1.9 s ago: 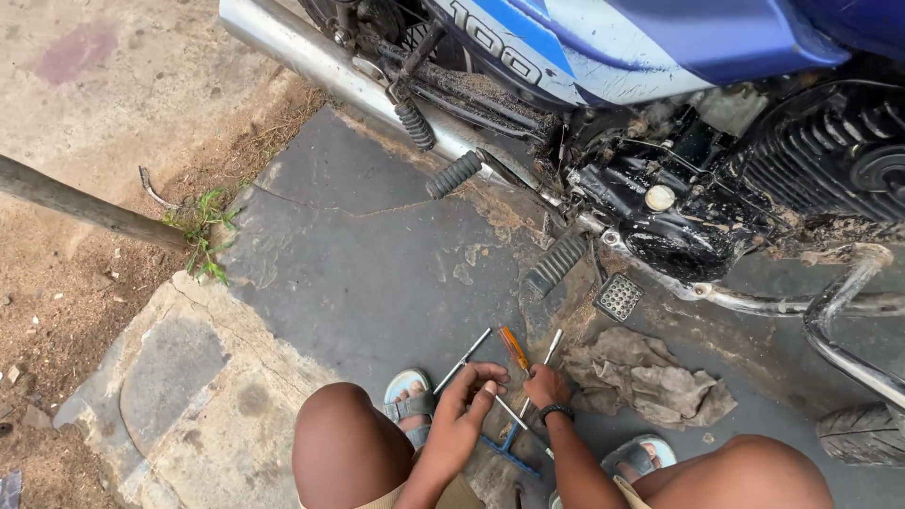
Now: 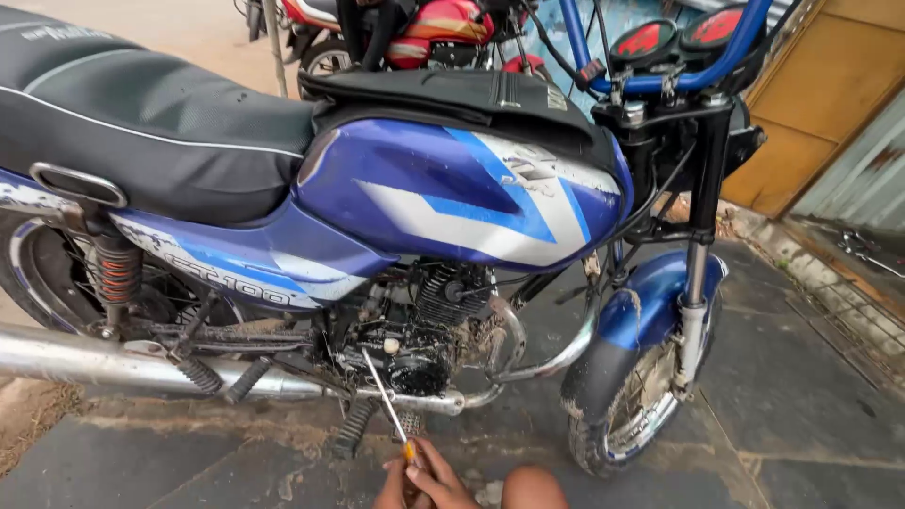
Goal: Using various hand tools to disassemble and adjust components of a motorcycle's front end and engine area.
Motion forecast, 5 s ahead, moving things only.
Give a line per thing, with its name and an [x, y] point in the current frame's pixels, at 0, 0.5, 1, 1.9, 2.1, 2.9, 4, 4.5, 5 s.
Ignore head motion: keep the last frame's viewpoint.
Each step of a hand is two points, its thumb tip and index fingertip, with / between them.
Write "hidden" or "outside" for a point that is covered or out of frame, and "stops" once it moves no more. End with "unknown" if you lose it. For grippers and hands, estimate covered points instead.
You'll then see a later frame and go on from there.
orange-handled screwdriver: [392, 413] [458, 402] [465, 396] [447, 388] [449, 375] [460, 395] hidden hidden hidden
left hand: [428, 495]/[410, 456] [424, 506]/[433, 474] [425, 508]/[431, 485] outside/[430, 495] outside/[430, 495] outside/[432, 500] unknown
right hand: [413, 468]/[403, 443] [459, 447]/[455, 429] [486, 436]/[479, 410] [461, 435]/[467, 401] [456, 425]/[471, 390] [461, 442]/[463, 426] unknown

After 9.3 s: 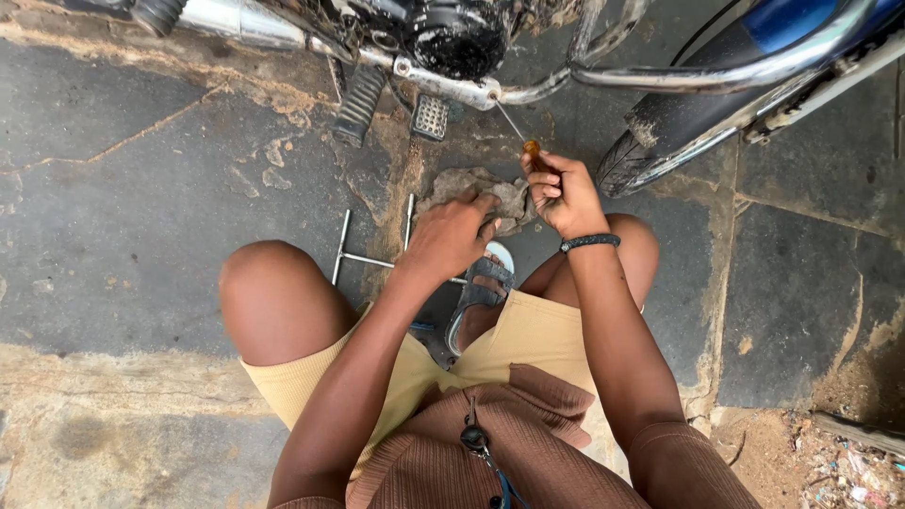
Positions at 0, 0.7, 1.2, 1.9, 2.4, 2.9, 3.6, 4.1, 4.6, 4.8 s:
orange-handled screwdriver: [523, 139] [527, 137] [542, 133] [455, 206] [427, 209] [439, 211] [528, 149] [526, 132] stops
left hand: [494, 226]/[490, 205] [479, 228]/[477, 192] [468, 205]/[462, 171] [430, 124]/[454, 127] [375, 107]/[396, 124] [391, 116]/[413, 137] [365, 120]/[370, 112] [382, 131]/[387, 118] [376, 131]/[367, 111] [381, 131]/[365, 111]
right hand: [544, 155]/[535, 153] [538, 161]/[537, 137] [554, 158]/[549, 128] [471, 239]/[457, 227] [438, 256]/[446, 220] [450, 253]/[460, 220] [542, 178]/[544, 145] [539, 155]/[540, 133] [546, 157]/[547, 136] [551, 152]/[548, 136]

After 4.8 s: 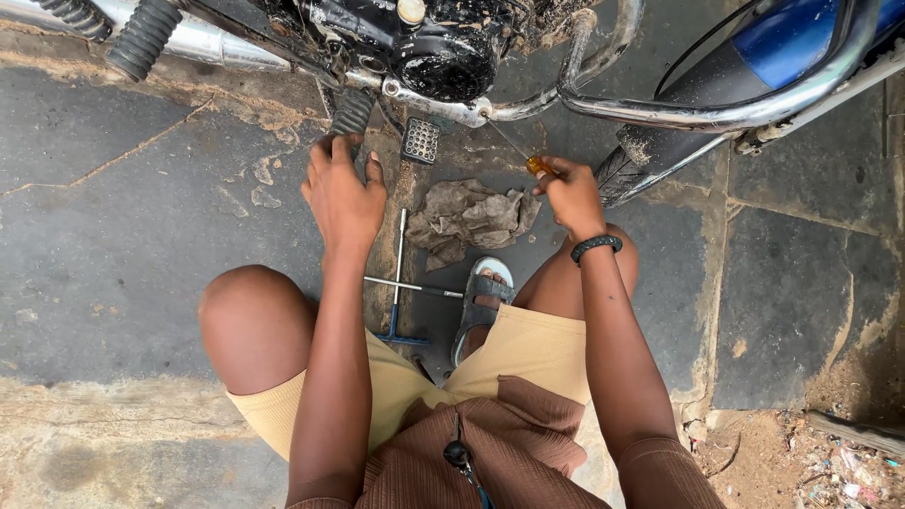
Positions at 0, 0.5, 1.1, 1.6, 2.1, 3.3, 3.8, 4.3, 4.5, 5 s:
orange-handled screwdriver: [525, 156] [528, 145] [511, 146] [499, 142] [486, 137] [521, 173] [493, 197] [459, 131] [450, 147] [450, 145]
left hand: [371, 161]/[354, 141] [372, 121]/[330, 107] [368, 138]/[357, 145] [363, 139]/[352, 148] [351, 120]/[308, 100] [385, 246]/[375, 208] [332, 203]/[319, 173] [364, 194]/[357, 166] [372, 189]/[363, 159] [428, 113]/[403, 75]
right hand: [543, 175]/[540, 158] [545, 160]/[536, 158] [508, 152]/[509, 144] [494, 154]/[499, 145] [505, 164]/[505, 152] [518, 173]/[505, 142] [512, 187]/[501, 147] [473, 166]/[478, 131] [465, 177]/[463, 132] [464, 181]/[461, 135]

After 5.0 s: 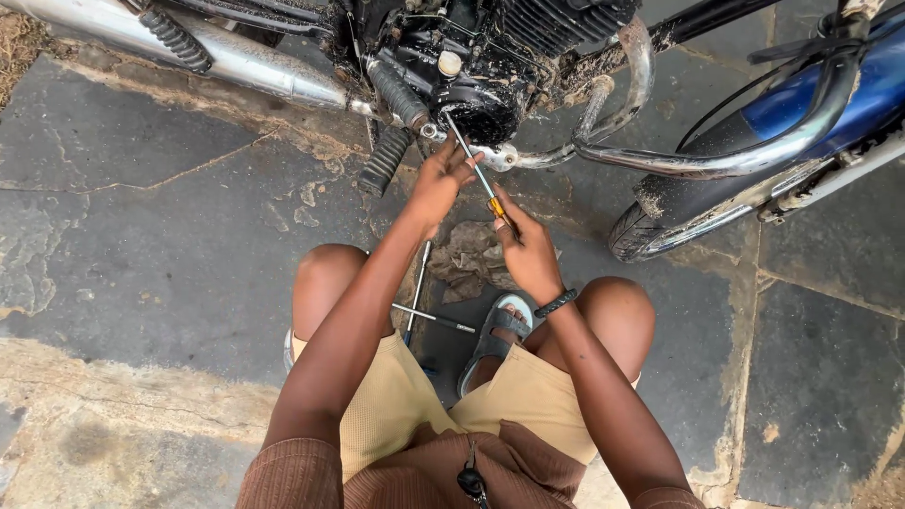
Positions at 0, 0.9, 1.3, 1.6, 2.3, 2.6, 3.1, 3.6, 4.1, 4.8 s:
orange-handled screwdriver: [484, 184] [480, 183] [486, 191] [484, 261] [426, 244] stops
chrome T-handle socket wrench: [419, 314] [419, 314] [419, 314] [419, 314] [412, 310] [408, 314] [379, 302] [400, 281] [467, 211] [463, 189]
left hand: [470, 163]/[452, 132] [472, 176]/[463, 129] [436, 164]/[438, 127] [353, 128]/[362, 108] [278, 171]/[285, 157] [299, 165]/[305, 149] [366, 275]/[374, 252] [401, 300]/[400, 289] [411, 267]/[395, 266] [438, 264]/[421, 253]
right hand: [494, 221]/[495, 183] [496, 227]/[495, 193] [506, 231]/[506, 201] [504, 276]/[495, 258] [450, 341]/[444, 326] [450, 351]/[451, 351] [391, 312]/[384, 322] [413, 287]/[393, 276] [506, 201]/[497, 176] [462, 196]/[475, 160]

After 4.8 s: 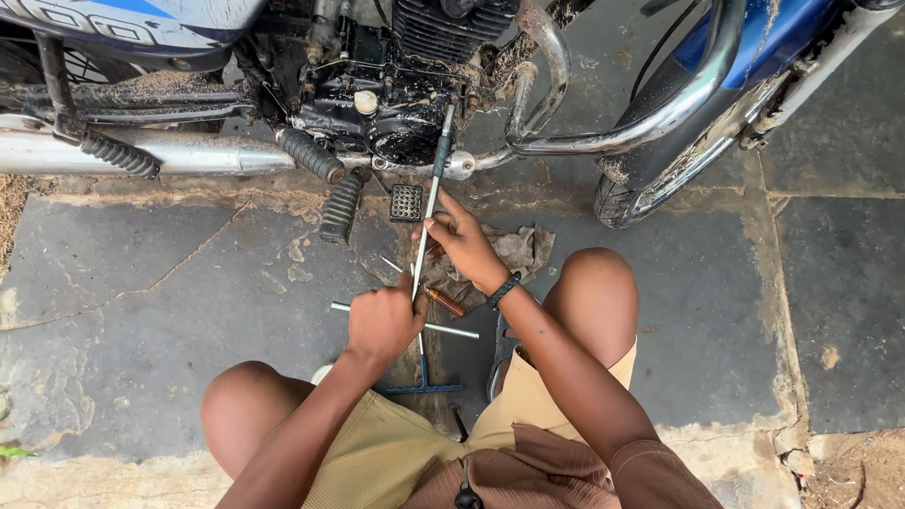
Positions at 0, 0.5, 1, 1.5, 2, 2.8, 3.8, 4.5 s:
chrome T-handle socket wrench: [430, 212] [439, 204] [440, 203] [439, 204] [432, 207] [434, 205] [447, 197] [443, 199]
left hand: [425, 295]/[406, 288] [442, 290]/[423, 253] [451, 294]/[424, 251] [449, 290]/[429, 252] [451, 291]/[451, 258] [429, 279]/[433, 264] [420, 300]/[411, 287] [424, 307]/[413, 309]
right hand: [428, 222]/[433, 181] [439, 211]/[441, 177] [438, 215]/[442, 181] [443, 207]/[440, 176] [449, 218]/[446, 187] [442, 318]/[453, 317] [430, 314]/[439, 314] [452, 314]/[456, 324]

